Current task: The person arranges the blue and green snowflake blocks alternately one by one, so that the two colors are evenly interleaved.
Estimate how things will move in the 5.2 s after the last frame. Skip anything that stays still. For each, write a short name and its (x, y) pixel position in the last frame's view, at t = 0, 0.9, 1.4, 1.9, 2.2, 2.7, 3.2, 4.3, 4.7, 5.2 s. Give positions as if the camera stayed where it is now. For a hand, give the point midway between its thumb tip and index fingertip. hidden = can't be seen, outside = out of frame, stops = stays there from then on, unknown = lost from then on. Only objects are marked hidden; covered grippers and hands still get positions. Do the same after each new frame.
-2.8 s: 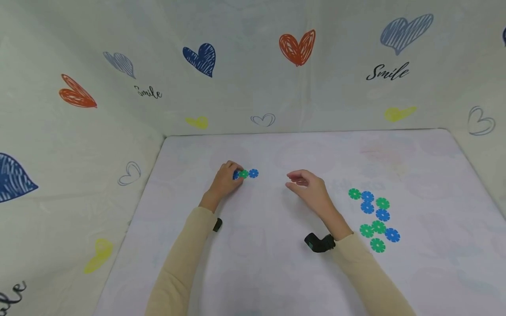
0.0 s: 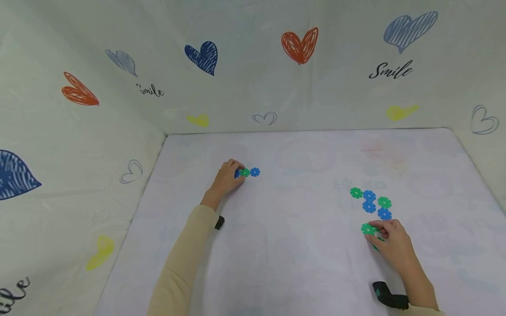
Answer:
green snowflake block: (368, 229) (368, 229) (368, 229) (368, 229) (368, 229) (368, 229) (368, 229) (363, 223) (346, 210) (316, 195)
left hand: (241, 173) (248, 171) (253, 173) stops
right hand: (370, 233) (370, 233) (370, 233) (370, 233) (370, 233) (370, 233) (370, 233) (365, 225) (348, 210) (319, 195)

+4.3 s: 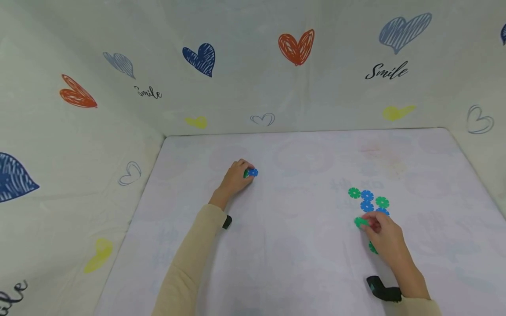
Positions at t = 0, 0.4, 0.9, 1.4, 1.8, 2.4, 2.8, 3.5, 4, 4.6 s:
green snowflake block: (361, 223) (343, 210) (314, 195) (290, 185) (275, 178) (266, 173) stops
right hand: (363, 225) (346, 210) (317, 196) (291, 184) (276, 176) (265, 171) stops

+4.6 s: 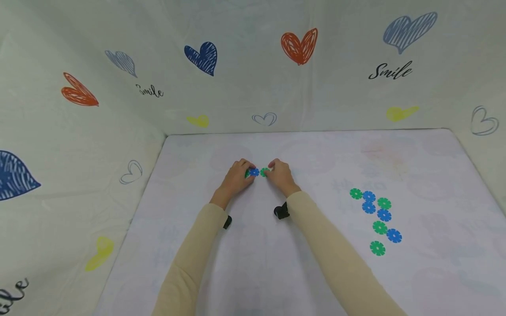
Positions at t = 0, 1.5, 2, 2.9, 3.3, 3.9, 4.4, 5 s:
right hand: (265, 170) (264, 171) (263, 171) (263, 170) (271, 170) (312, 176) (342, 185) (370, 195)

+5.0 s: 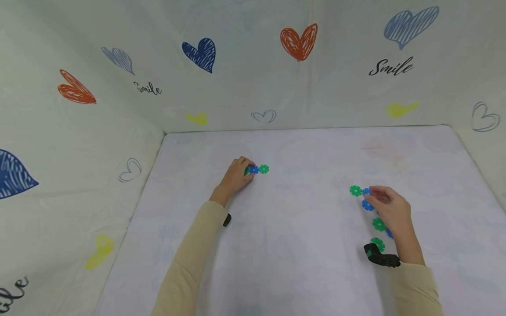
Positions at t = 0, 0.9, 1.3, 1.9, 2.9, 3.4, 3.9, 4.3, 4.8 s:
left hand: (252, 171) (252, 171) (252, 171) (251, 171) (260, 168) stops
right hand: (370, 192) (372, 206) stops

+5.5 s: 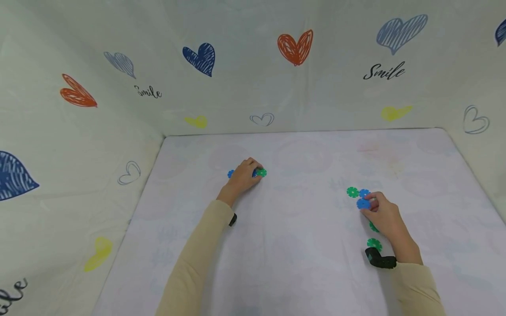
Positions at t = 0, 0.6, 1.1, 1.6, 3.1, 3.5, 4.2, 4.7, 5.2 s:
blue snowflake block: (363, 205) (335, 192) (307, 182) (289, 178) (272, 173) stops
right hand: (363, 205) (336, 193) (307, 183) (289, 179) (270, 172) stops

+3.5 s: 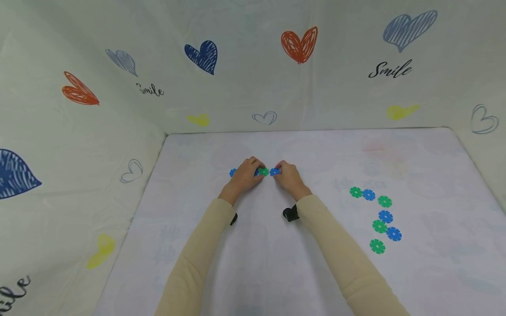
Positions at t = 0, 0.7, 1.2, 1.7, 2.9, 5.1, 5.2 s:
right hand: (273, 172) (273, 171) (273, 171) (273, 171) (273, 170) (357, 184) (358, 185)

